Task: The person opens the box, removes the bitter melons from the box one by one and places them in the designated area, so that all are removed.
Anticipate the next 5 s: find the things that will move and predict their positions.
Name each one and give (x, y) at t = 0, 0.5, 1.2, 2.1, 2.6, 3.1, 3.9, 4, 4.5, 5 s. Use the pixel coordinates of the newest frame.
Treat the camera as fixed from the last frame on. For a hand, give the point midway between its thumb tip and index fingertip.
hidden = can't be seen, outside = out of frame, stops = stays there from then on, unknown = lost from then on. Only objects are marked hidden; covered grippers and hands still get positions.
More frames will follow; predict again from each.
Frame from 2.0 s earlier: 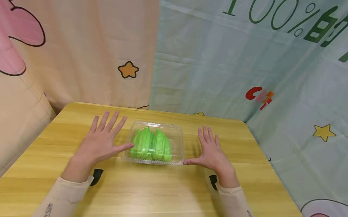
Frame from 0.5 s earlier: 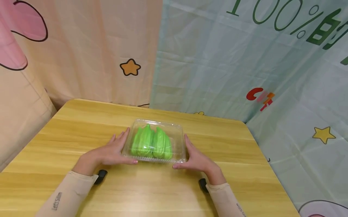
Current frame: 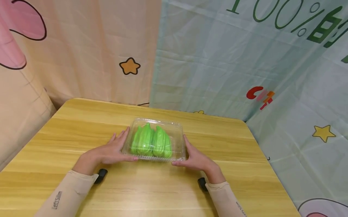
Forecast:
clear plastic clamshell box: (154, 140) (155, 140) (156, 138) (161, 135) (162, 137) (160, 141) stops
right hand: (178, 148) (178, 147) (179, 146) (180, 147) (182, 150) (183, 155) (188, 145) (188, 143) (182, 139) (176, 142)

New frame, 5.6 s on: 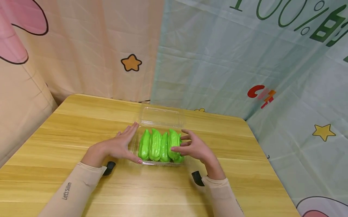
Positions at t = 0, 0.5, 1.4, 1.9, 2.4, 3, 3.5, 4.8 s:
green bitter melon: (173, 144) (173, 144) (173, 143) (174, 142) (176, 141) (184, 138) (190, 136) (206, 136)
right hand: (175, 139) (173, 140) (169, 141) (171, 141) (173, 140) (182, 136) (188, 135) (205, 134)

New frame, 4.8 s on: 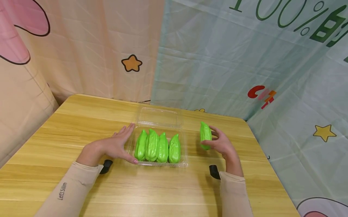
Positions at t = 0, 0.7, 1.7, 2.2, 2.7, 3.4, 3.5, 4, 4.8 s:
green bitter melon: (206, 136) (210, 137) (217, 139) (220, 141) (224, 142) (225, 142) (225, 142) (220, 141) (220, 141)
right hand: (205, 134) (210, 136) (217, 138) (220, 140) (224, 139) (226, 139) (226, 139) (226, 137) (215, 125)

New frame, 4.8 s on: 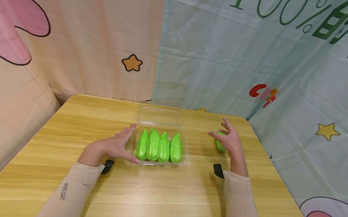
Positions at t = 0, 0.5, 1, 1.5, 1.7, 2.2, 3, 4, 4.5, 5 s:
right hand: (217, 125) (200, 127) (187, 132) (182, 133) (178, 135) (168, 138) (159, 142) (150, 143) (148, 144) (151, 142)

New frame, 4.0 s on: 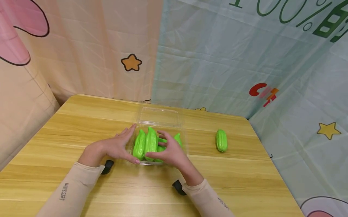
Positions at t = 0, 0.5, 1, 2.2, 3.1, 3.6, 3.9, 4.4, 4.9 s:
green bitter melon: (151, 143) (151, 143) (152, 141) (167, 129) (191, 124) (203, 128) (204, 131) (207, 134) (208, 136)
right hand: (150, 143) (148, 144) (150, 141) (165, 132) (191, 126) (203, 128) (205, 131) (208, 134) (209, 136)

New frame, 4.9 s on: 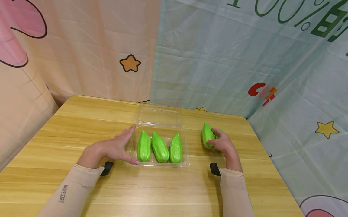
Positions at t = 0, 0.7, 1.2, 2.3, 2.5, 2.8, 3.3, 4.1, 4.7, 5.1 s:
right hand: (208, 136) (211, 137) (212, 137) (211, 138) (211, 138) (211, 134) (205, 126) (182, 132) (174, 136) (167, 139)

